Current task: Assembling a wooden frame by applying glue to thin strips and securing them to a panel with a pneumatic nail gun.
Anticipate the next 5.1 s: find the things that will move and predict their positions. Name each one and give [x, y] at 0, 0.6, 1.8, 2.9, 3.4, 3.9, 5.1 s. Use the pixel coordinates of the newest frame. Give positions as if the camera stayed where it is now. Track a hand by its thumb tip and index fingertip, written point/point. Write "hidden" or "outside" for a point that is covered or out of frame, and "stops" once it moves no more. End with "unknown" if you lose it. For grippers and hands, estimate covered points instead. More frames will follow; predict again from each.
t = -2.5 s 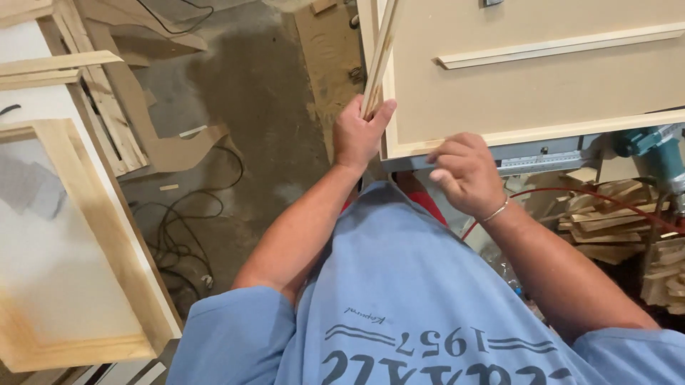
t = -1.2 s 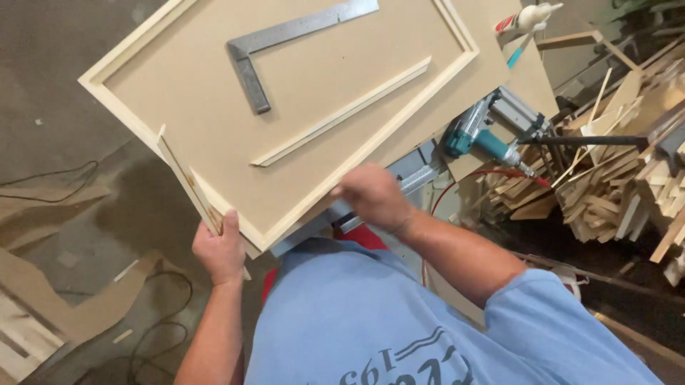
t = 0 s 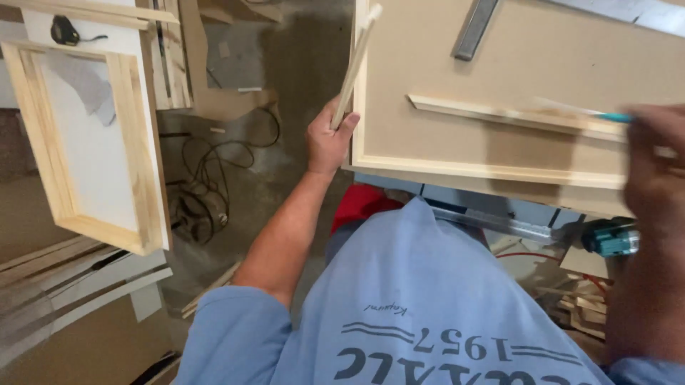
rectangular wooden frame: [524, 59] [524, 59] [524, 59] [524, 59] [636, 114] outside outside
short mitered wooden strip: [354, 70] [337, 78] [415, 80] [537, 134] stops
teal-handled knife: [594, 113] [382, 138] [612, 199] outside outside stops
left hand: [354, 116]/[341, 98] [353, 112]/[350, 117] [380, 122]/[368, 104] [517, 188]/[519, 173] [429, 193]/[427, 164] [365, 199]/[369, 192] outside
right hand: [568, 121]/[566, 113] [407, 127]/[401, 135] [598, 218]/[613, 212] outside [663, 231]/outside outside outside

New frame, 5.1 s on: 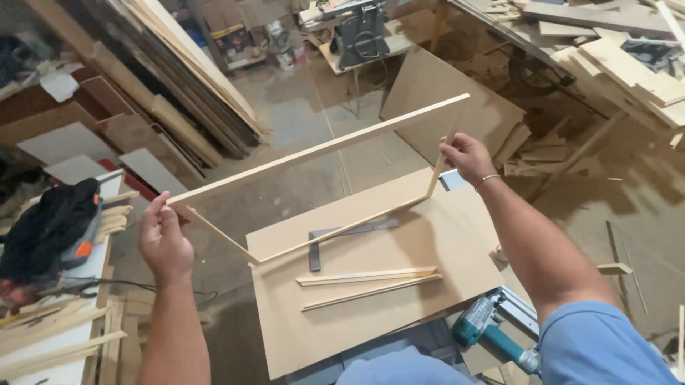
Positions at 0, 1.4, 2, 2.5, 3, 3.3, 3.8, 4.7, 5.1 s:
rectangular wooden frame: [326, 182] [355, 210] [323, 246] [311, 268] outside outside outside outside outside
left hand: [165, 210]/[171, 200] [210, 253]/[215, 252] [210, 306]/[220, 303] [167, 366]/[177, 363] outside outside outside outside outside
right hand: [440, 147]/[442, 146] [452, 215]/[445, 212] [451, 214]/[450, 218] [411, 228]/[411, 235] [278, 337]/[279, 340] outside outside/[48, 376] [46, 369]/[55, 366] [72, 364]/[75, 358]

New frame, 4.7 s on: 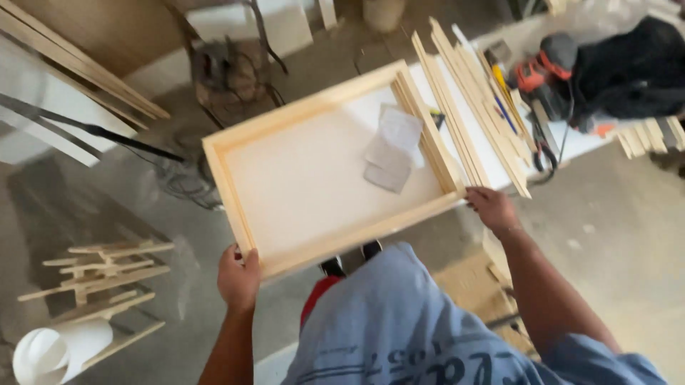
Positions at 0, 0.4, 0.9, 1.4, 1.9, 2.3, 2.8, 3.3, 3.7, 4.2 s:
left hand: [254, 254]/[237, 248] [271, 282]/[249, 273] [268, 283]/[253, 276] [264, 285]/[251, 284] [262, 286]/[251, 285] [260, 288]/[251, 283] [248, 284]/[252, 284] [234, 242]/[235, 238] [218, 184]/[217, 184] [207, 150]/[203, 144]
right hand: [470, 195]/[467, 192] [469, 205]/[469, 198] [468, 200]/[476, 197] [464, 203]/[469, 193] [463, 202]/[469, 197] [456, 207]/[468, 203] [457, 194]/[465, 199] [449, 167]/[455, 182] [428, 123]/[431, 125] [400, 78]/[405, 64]

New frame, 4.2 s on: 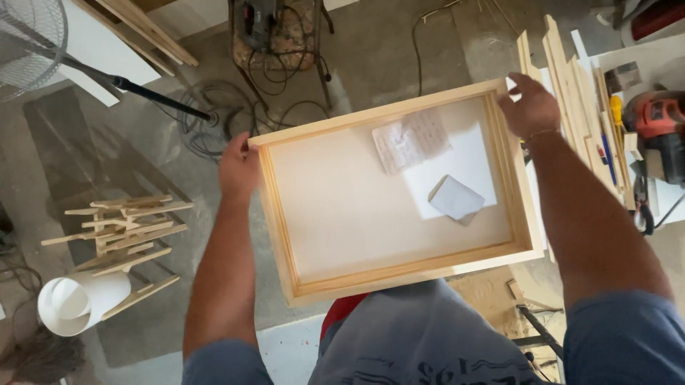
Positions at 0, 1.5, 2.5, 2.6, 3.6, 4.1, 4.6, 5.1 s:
left hand: [252, 146]/[247, 136] [251, 142]/[252, 147] [248, 155]/[255, 154] [247, 149]/[248, 146] [252, 159]/[257, 175] [259, 175]/[258, 173] [277, 290]/[271, 283] [277, 294]/[273, 288]
right hand: [502, 96]/[510, 77] [495, 90]/[504, 84] [509, 104]/[508, 117] [507, 98]/[503, 109] [508, 97]/[516, 110] [513, 119]/[511, 119] [532, 239]/[530, 233] [534, 247]/[532, 242]

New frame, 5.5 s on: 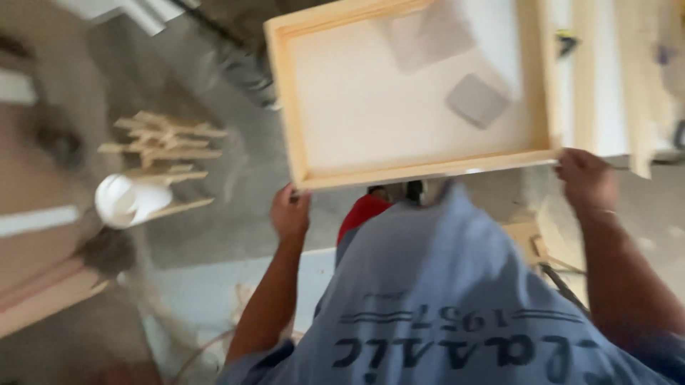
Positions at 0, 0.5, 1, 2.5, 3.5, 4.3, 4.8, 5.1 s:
rectangular wooden frame: [415, 86] [416, 82] [409, 81] [418, 92] [413, 93] [402, 89] stops
left hand: [307, 193]/[297, 185] [303, 193]/[297, 188] [305, 191]/[294, 187] [297, 44]/[283, 15] [292, 24]/[281, 11] [286, 123]/[292, 131] [338, 118]/[340, 112] [418, 122]/[416, 124]
right hand: [563, 159]/[558, 160] [557, 161]/[562, 159] [558, 158]/[564, 149] [538, 1]/outside outside [563, 104]/[561, 103] [613, 182]/[603, 191] [587, 168]/[611, 164]

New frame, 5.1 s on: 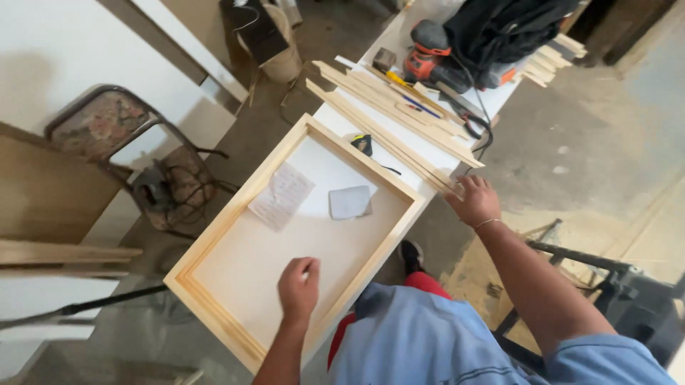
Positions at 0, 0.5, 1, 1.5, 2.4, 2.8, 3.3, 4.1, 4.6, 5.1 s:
long mitered wooden strip: [380, 139] [391, 147] [515, 109] [447, 268] outside outside outside outside outside outside
long mitered wooden strip: [392, 141] [404, 146] [547, 108] [473, 298] outside outside outside outside outside outside
left hand: [315, 261]/[316, 262] [380, 232]/[380, 236] [364, 214]/[362, 213] [481, 309]/[476, 306] outside outside outside outside outside outside
right hand: [446, 192]/[457, 176] [465, 191]/[467, 191] [516, 218]/[521, 217] outside outside outside outside outside outside outside

